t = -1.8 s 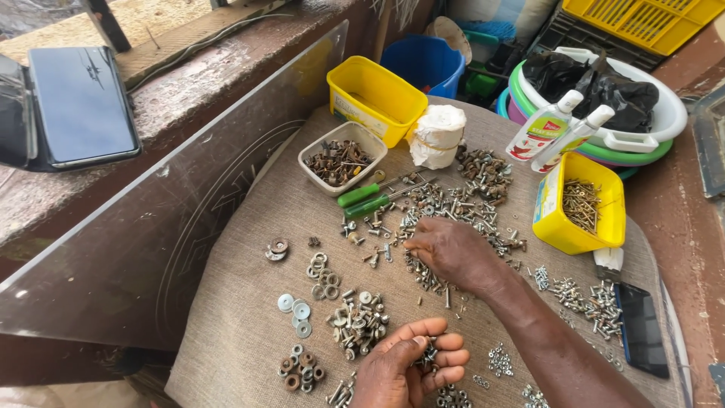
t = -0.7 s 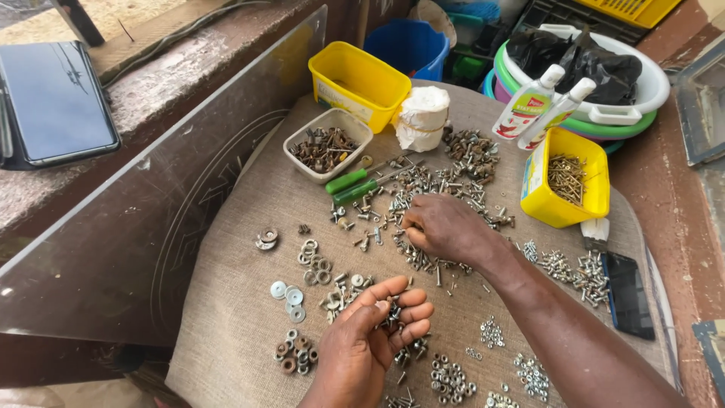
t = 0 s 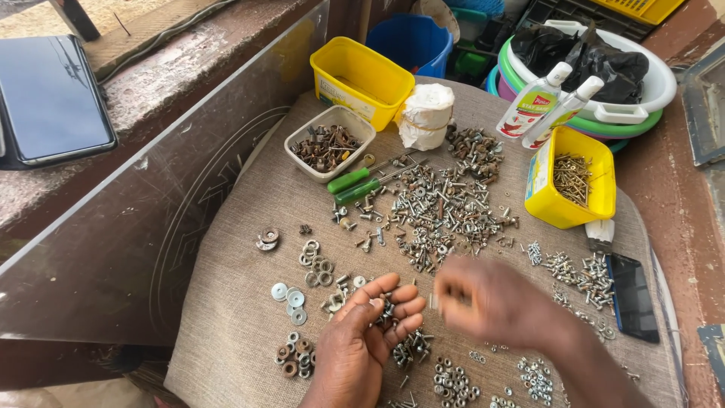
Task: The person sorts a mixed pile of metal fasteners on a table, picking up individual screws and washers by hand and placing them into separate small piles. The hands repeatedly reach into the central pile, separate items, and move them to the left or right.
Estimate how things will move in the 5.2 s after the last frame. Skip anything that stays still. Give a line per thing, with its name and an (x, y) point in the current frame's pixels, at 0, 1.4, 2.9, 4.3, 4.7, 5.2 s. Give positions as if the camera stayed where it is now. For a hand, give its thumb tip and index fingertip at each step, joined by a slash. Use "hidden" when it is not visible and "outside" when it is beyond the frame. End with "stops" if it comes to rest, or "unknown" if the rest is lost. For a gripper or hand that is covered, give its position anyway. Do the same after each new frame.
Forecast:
handful of metal bolts: (385, 311) (378, 304) (373, 311) (388, 328) (390, 327) (391, 334)
small silver screw: hidden hidden (418, 255) (565, 267) hidden hidden
left hand: (377, 303)/(399, 280) (371, 295)/(388, 269) (368, 302)/(382, 277) (383, 318)/(399, 299) stops
right hand: (445, 303)/(449, 309) (419, 226)/(425, 233) (427, 259)/(422, 257) (570, 260)/(558, 262) (574, 246)/(560, 242) (472, 257)/(470, 256)

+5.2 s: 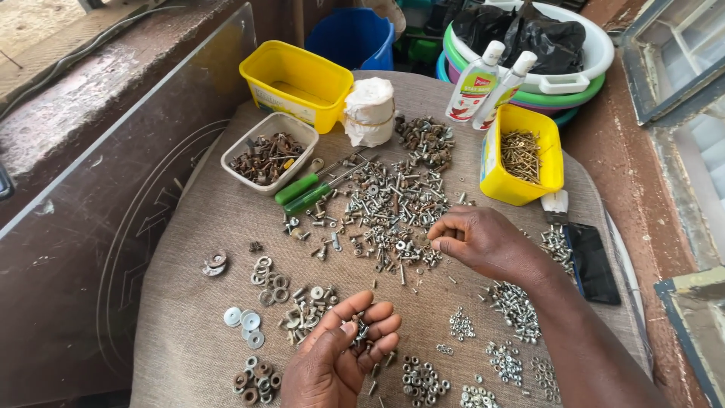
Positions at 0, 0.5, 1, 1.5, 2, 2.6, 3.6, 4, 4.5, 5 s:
handful of metal bolts: (359, 335) (368, 340) (381, 345) (379, 347) (380, 352) (374, 356) (384, 356) stops
small silver screw: hidden hidden hidden (366, 245) (498, 244) hidden hidden hidden hidden hidden
left hand: (351, 322)/(368, 300) (361, 333)/(378, 306) (374, 338)/(391, 310) (373, 340)/(388, 312) (375, 345)/(392, 320) (366, 346)/(385, 321) (380, 350)/(396, 322) stops
right hand: (432, 245)/(431, 244) (370, 254)/(371, 255) (382, 249)/(381, 247) (368, 246)/(375, 246) (504, 243)/(502, 245) (523, 249)/(518, 250) (423, 256)/(423, 255) (398, 236)/(396, 233) (425, 266)/(428, 264) (427, 238)/(424, 233)

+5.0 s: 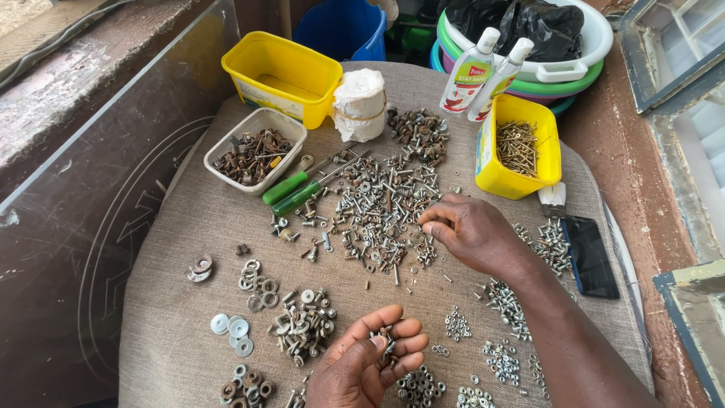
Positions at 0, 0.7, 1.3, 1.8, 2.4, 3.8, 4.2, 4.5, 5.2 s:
handful of metal bolts: (385, 347) (384, 347) (382, 345) (386, 348) (387, 350) (368, 323) (353, 315) (357, 323) (363, 332)
small silver screw: hidden hidden hidden hidden hidden (431, 217) (453, 262) (499, 226) hidden
left hand: (382, 340)/(398, 314) (380, 342)/(396, 315) (379, 342)/(397, 313) (380, 341)/(398, 315) (385, 346)/(399, 318) (361, 317)/(381, 287) (343, 307)/(359, 276) (351, 318)/(368, 288) (355, 325)/(372, 299)
right hand: (426, 228)/(423, 223) (430, 229)/(425, 223) (419, 226)/(424, 231) (444, 218)/(431, 214) (444, 235)/(431, 241) (437, 213)/(437, 223) (463, 264)/(457, 262) (511, 222)/(497, 229) (438, 229)/(438, 221)

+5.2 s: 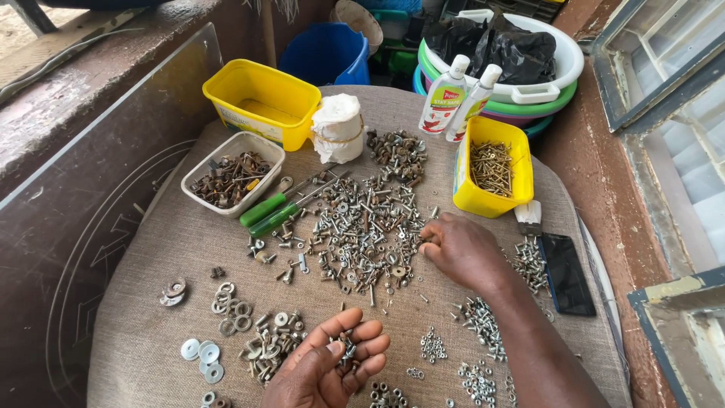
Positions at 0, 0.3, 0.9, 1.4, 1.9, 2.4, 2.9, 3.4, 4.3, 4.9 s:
handful of metal bolts: (347, 351) (348, 351) (345, 352) (354, 355) (350, 356) (348, 358) (353, 358) (352, 362) (356, 361) (358, 362)
small silver screw: hidden hidden hidden (411, 261) (444, 257) (474, 254) hidden hidden hidden hidden
left hand: (338, 345)/(357, 317) (340, 345)/(360, 317) (338, 347)/(357, 319) (347, 349)/(367, 320) (343, 349)/(363, 320) (341, 352)/(362, 322) (345, 350)/(366, 322) (342, 355)/(363, 327) (347, 357)/(368, 327) (347, 355)/(371, 328)
right hand: (422, 247)/(422, 239) (404, 249)/(403, 254) (398, 232)/(393, 231) (413, 263)/(415, 267) (448, 259)/(455, 270) (479, 251)/(482, 258) (435, 248)/(434, 243) (443, 235)/(425, 219) (435, 226)/(422, 223) (432, 251)/(430, 250)

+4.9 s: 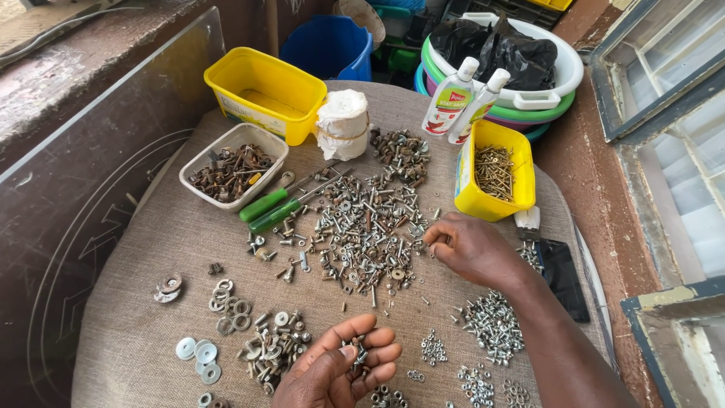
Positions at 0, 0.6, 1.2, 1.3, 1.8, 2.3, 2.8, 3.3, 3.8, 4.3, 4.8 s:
handful of metal bolts: (358, 356) (358, 357) (341, 321) (333, 316) (332, 332) (339, 338) (345, 345) (339, 346) (341, 347) (349, 346) (354, 348)
thin silver screw: hidden hidden hidden hidden hidden (379, 227) (415, 198) (505, 245) (528, 263) hidden hidden
left hand: (348, 348)/(370, 322) (349, 349)/(370, 321) (332, 315)/(353, 284) (324, 314)/(344, 282) (325, 325)/(343, 297) (334, 332)/(352, 301) (339, 340)/(357, 307) (332, 340)/(351, 312) (333, 338)/(353, 312) (342, 341)/(363, 311) (345, 343)/(366, 313)
right hand: (433, 247)/(430, 247) (419, 230)/(412, 231) (401, 235)/(393, 239) (406, 236)/(401, 238) (392, 227)/(386, 227) (380, 228)/(381, 228) (415, 209)/(429, 205) (505, 253)/(499, 246) (532, 269)/(529, 265) (375, 237)/(371, 224) (403, 240)/(400, 238)

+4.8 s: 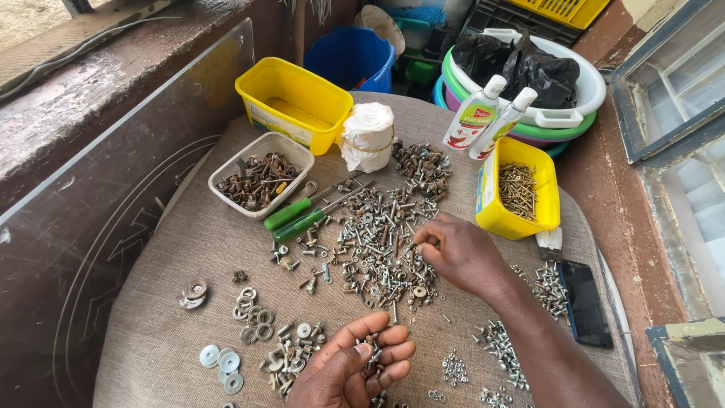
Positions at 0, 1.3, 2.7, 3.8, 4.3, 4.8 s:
handful of metal bolts: (372, 354) (376, 361) (373, 362) (375, 365) stops
small silver screw: hidden hidden hidden (440, 225) (421, 227) (498, 266)
left hand: (364, 348)/(384, 319) (369, 354)/(388, 327) (363, 348)/(386, 327) (371, 359)/(388, 331) stops
right hand: (423, 247)/(419, 246) (410, 227)/(404, 224) (374, 227)/(372, 234) (446, 225)/(440, 227) (422, 226)/(423, 228) (502, 264)/(496, 266)

